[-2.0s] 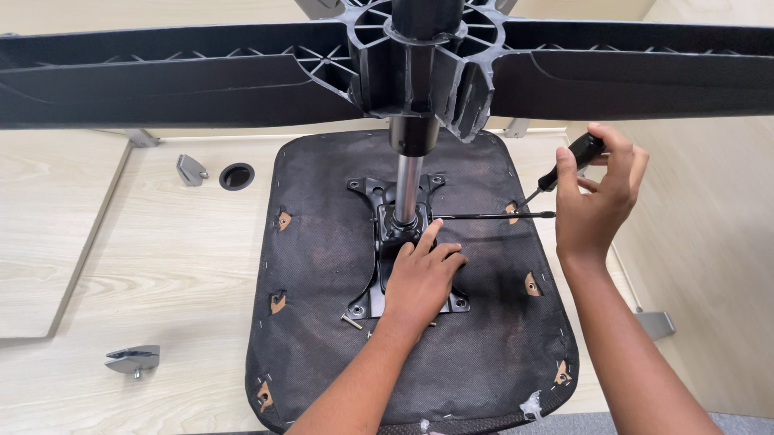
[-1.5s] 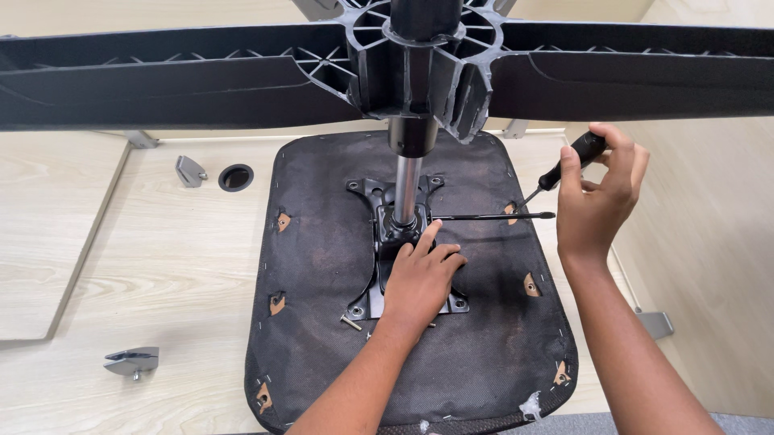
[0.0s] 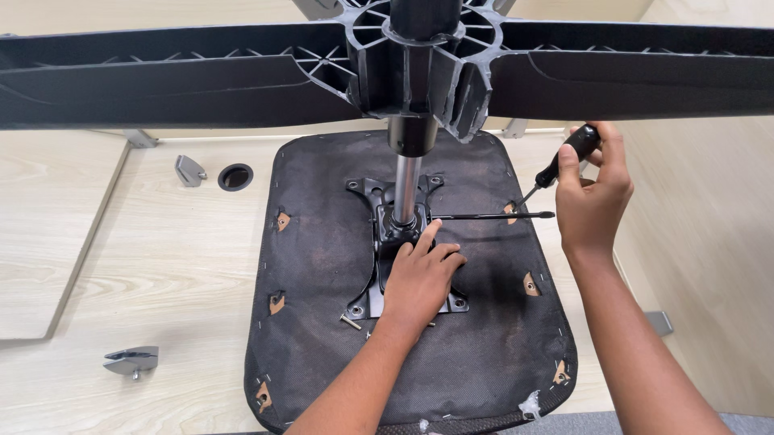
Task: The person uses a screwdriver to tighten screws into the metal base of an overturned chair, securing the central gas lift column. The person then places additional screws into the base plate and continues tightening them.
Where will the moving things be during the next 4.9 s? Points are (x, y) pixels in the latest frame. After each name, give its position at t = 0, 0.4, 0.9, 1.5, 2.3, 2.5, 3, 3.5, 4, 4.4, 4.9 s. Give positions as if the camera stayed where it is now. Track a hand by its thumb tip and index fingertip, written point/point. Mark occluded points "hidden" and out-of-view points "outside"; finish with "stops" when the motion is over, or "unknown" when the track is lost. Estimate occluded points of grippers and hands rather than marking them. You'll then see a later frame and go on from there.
right hand: (565, 148)/(582, 126) (552, 146)/(579, 128) (554, 147)/(566, 124) (565, 141)/(580, 127) (572, 142)/(585, 123) (560, 140)/(571, 122) (570, 136)/(579, 116) (569, 143)/(600, 132) (548, 136)/(560, 122) (563, 141)/(582, 104) (569, 143)/(585, 122)

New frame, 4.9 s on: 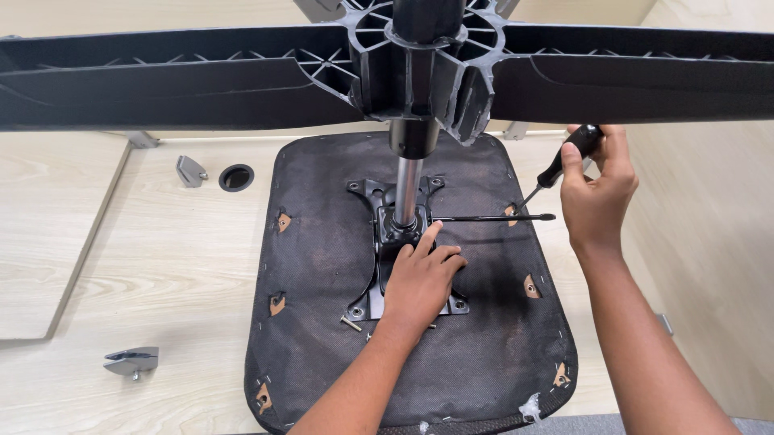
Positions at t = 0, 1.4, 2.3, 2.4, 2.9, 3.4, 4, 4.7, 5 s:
right hand: (569, 146)/(585, 125) (558, 144)/(589, 130) (577, 148)/(600, 123) (577, 151)/(595, 123) (572, 135)/(586, 124) (565, 140)/(577, 132) (561, 140)/(568, 127) (586, 132)/(590, 132) (594, 135)/(584, 133)

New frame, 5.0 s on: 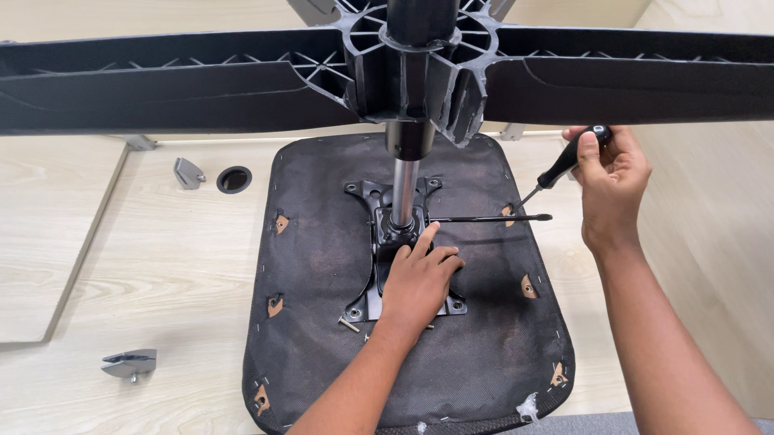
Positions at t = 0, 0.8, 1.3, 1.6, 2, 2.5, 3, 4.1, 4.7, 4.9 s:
black-handled screwdriver: (558, 169) (559, 176) (550, 165) (550, 170) (549, 172) (550, 166) (552, 170) (554, 169) (548, 169) (543, 174)
right hand: (588, 136)/(578, 134) (597, 127)/(581, 144) (579, 106)/(563, 122) (588, 112)/(566, 135) (574, 111)/(563, 135) (588, 111)/(567, 125) (595, 112)/(567, 137) (567, 137)/(566, 139) (549, 133)/(572, 128) (542, 146)/(575, 139)

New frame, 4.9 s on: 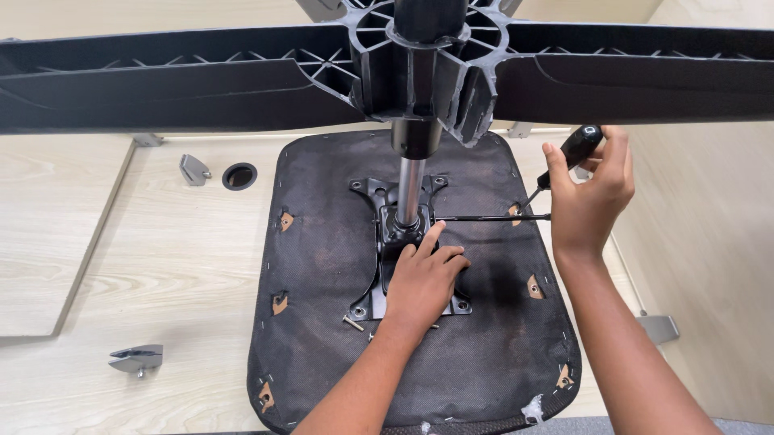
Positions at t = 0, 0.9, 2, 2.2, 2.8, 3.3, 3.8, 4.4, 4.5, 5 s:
black-handled screwdriver: (551, 173) (559, 169) (559, 170) (554, 174) (575, 171) (552, 166) (554, 165) (551, 165) (547, 164) (561, 171)
left hand: (455, 271)/(463, 263) (454, 271)/(462, 262) (458, 268)/(463, 262) (456, 268)/(461, 263) (456, 270)/(462, 264) (457, 270)/(463, 264) (456, 271)/(463, 265) (456, 267)/(463, 258) (459, 260)/(469, 239) (425, 213)/(384, 201)
right hand: (550, 144)/(585, 137) (564, 137)/(592, 131) (560, 135)/(584, 147) (554, 146)/(573, 149) (582, 149)/(591, 157) (550, 147)/(565, 154) (550, 151)/(565, 150) (543, 147)/(569, 144) (539, 138)/(558, 133) (562, 132)/(568, 135)

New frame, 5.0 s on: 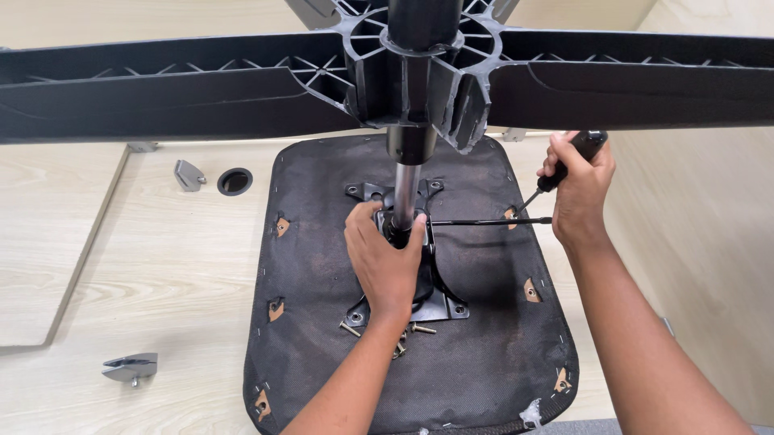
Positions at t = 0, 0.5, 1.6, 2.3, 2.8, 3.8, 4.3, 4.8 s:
left hand: (421, 218)/(380, 207) (421, 212)/(397, 210) stops
right hand: (556, 137)/(563, 140) (559, 119)/(567, 137) (559, 113)/(561, 125) (594, 108)/(560, 121) (624, 112)/(580, 144) (630, 112)/(569, 156) (612, 110)/(574, 128) (610, 110)/(573, 139)

